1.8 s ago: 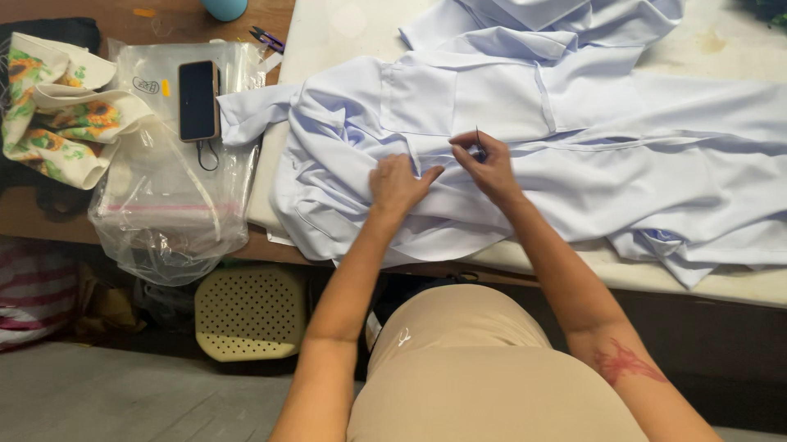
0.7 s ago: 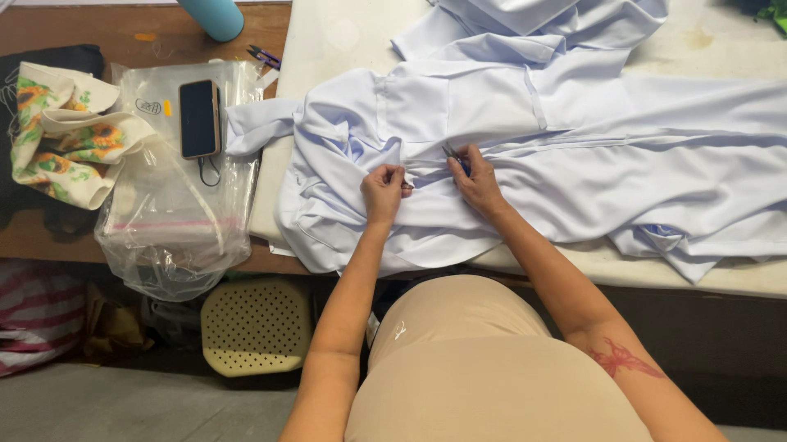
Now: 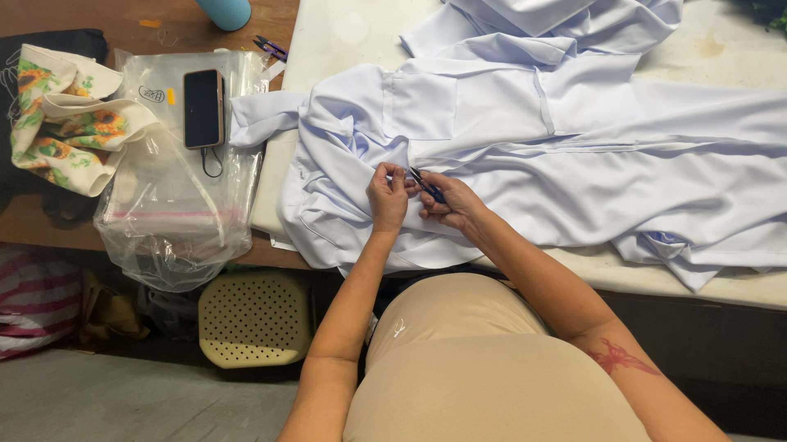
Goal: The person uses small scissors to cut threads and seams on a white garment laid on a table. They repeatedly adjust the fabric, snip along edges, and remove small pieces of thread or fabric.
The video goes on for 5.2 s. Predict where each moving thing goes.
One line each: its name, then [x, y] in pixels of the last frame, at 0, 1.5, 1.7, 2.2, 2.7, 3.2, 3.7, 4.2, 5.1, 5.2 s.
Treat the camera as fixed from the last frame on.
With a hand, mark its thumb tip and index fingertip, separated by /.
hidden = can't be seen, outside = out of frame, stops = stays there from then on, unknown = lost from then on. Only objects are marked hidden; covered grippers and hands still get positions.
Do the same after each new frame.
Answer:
small blue thread snips: [427, 185] [430, 187] [431, 190] [442, 160] [443, 183] [438, 181] [470, 158] [466, 188] [450, 199] [449, 203]
left hand: [403, 165]/[403, 172] [397, 169]/[401, 177] [390, 176]/[393, 184] [418, 184]/[415, 156] [423, 177]/[422, 155] [423, 178]/[422, 156] [428, 176]/[418, 166] [413, 184]/[410, 186] [427, 189]/[415, 188] [422, 185]/[412, 187]
right hand: [424, 172]/[420, 184] [426, 173]/[424, 186] [430, 177]/[423, 193] [437, 158]/[436, 159] [437, 187]/[444, 176] [434, 184]/[436, 181] [458, 160]/[462, 161] [461, 169]/[453, 181] [450, 185]/[440, 202] [450, 186]/[440, 203]

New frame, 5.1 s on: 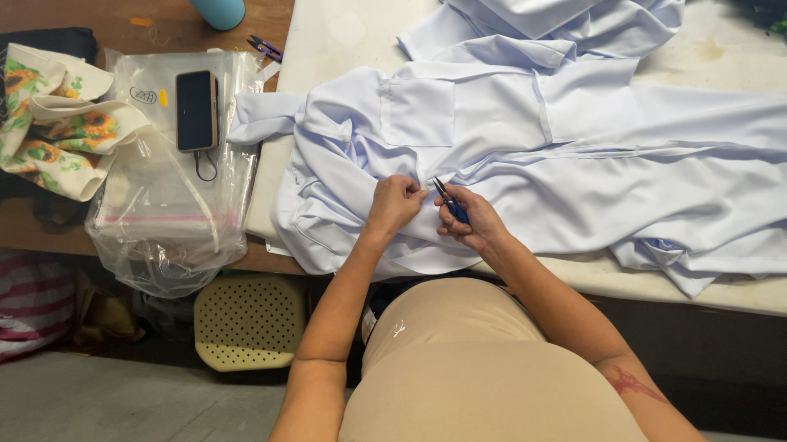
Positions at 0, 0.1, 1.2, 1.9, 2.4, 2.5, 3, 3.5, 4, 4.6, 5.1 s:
white garment with patch pockets: [520, 171] [519, 173] [517, 170] [518, 169] [523, 166] [523, 167] [546, 177] [549, 179] [553, 177] stops
small blue thread snips: [450, 201] [449, 206] [426, 209] [424, 210] [453, 157] [469, 159] [506, 164] [531, 153] [520, 155] [485, 181] [492, 181]
left hand: [427, 192]/[415, 191] [422, 187]/[412, 189] [407, 191]/[403, 190] [396, 192]/[395, 193] [406, 183]/[411, 163] [427, 187]/[424, 161] [457, 183]/[461, 171] [455, 181]/[457, 171] [458, 174]/[451, 178] stops
right hand: [450, 187]/[440, 204] [450, 189]/[440, 206] [428, 194]/[421, 213] [420, 192]/[418, 210] [437, 164]/[451, 156] [446, 175]/[460, 166] [495, 162]/[482, 166] [511, 152]/[511, 169] [500, 154]/[505, 167] [477, 177]/[485, 189] [481, 178]/[487, 186]

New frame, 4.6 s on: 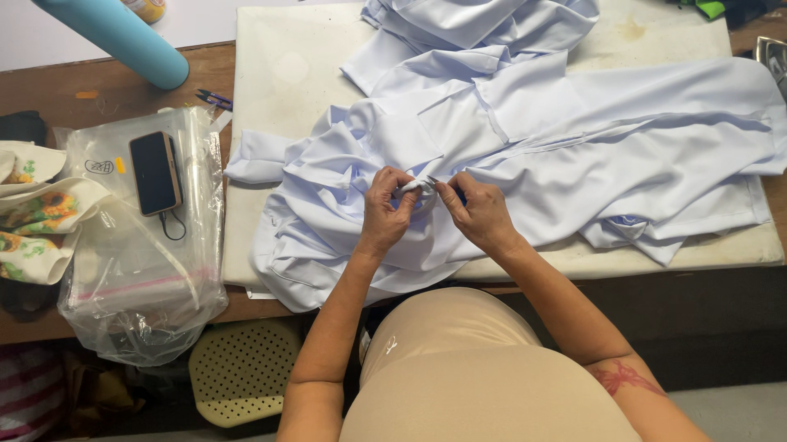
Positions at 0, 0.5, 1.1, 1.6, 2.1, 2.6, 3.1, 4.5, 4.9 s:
small blue thread snips: [446, 188] [453, 187] [441, 190] [439, 189] [473, 159] [442, 191] [438, 186] [556, 143] [637, 173]
left hand: [420, 186]/[416, 188] [415, 183]/[413, 186] [413, 184]/[412, 186] [412, 183]/[411, 186] [413, 188]/[412, 192] [413, 187]/[412, 188] [413, 186]/[413, 188] [367, 180]/[365, 156] [305, 206]/[285, 182]
right hand: [436, 185]/[449, 195] [441, 186]/[450, 192] [432, 189]/[438, 196] [435, 185]/[439, 193] [452, 155]/[452, 162] [442, 187]/[444, 202] [432, 191]/[444, 194] [540, 145]/[565, 134] [636, 182]/[644, 172]

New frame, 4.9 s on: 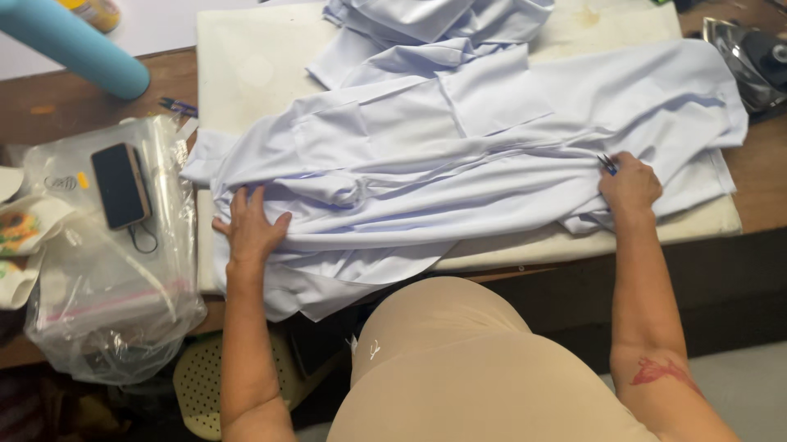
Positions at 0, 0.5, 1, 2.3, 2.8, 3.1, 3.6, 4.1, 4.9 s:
small blue thread snips: [609, 165] [373, 164] [414, 152] [473, 128] [500, 133] [472, 184] [458, 191] [353, 187] [380, 160]
left hand: [284, 213]/[262, 189] [354, 239]/[353, 215] [386, 186]/[381, 180] [287, 212]/[252, 197] [262, 230]/[237, 229] [283, 179]/[281, 171] [318, 172]/[303, 130] [325, 213]/[314, 144] [359, 196]/[350, 180]
right hand: [607, 173]/[615, 163] [361, 171]/[363, 168] [410, 159]/[406, 168] [463, 130]/[451, 133] [480, 134]/[489, 134] [454, 183]/[460, 164] [441, 189]/[441, 183] [337, 194]/[336, 181] [355, 180]/[362, 179]

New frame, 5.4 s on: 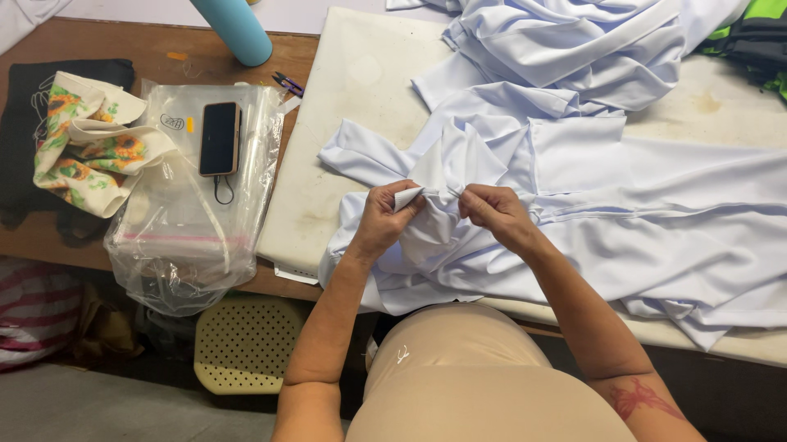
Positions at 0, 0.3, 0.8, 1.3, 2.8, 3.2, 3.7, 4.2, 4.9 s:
white garment with patch pockets: [541, 215] [542, 216] [534, 206] [530, 203] [550, 210] stops
small blue thread snips: [472, 199] [461, 204] [509, 165] [504, 202] [447, 215] [462, 194] [446, 199] [448, 216] [449, 221]
left hand: [427, 200]/[430, 199] [429, 205]/[433, 203] [416, 185]/[382, 112] [331, 211]/[320, 200] [412, 208]/[414, 197] [417, 213]/[415, 196] [410, 213]/[411, 206] [420, 208]/[419, 201] [421, 209]/[420, 203]
right hand: [467, 195]/[466, 217] [459, 194]/[459, 219] [482, 166]/[491, 175] [503, 213]/[496, 194] [426, 209]/[433, 211] [446, 193]/[449, 193] [431, 199]/[429, 192] [432, 212]/[449, 204] [433, 220]/[450, 213]

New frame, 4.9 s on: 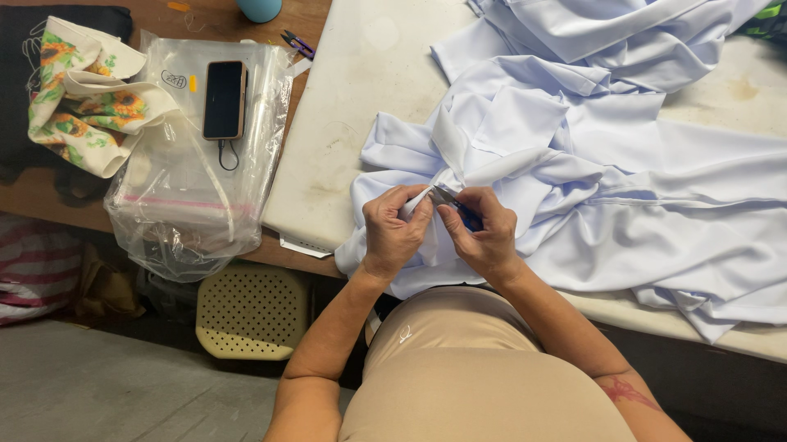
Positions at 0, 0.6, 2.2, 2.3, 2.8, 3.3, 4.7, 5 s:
white garment with patch pockets: [563, 196] [564, 198] [566, 158] [577, 166] [591, 173] [592, 178] [582, 173] [578, 169]
small blue thread snips: [459, 207] [473, 196] hidden [663, 136] [452, 169] [483, 173] [445, 174] [426, 177]
left hand: [430, 195]/[430, 189] [428, 198]/[426, 187] [354, 182]/[355, 163] [376, 185]/[375, 164] [414, 194]/[422, 184] [429, 182]/[417, 161] [370, 156]/[373, 158] [347, 157]/[349, 153]
right hand: [442, 206]/[460, 199] [458, 193]/[471, 190] unknown

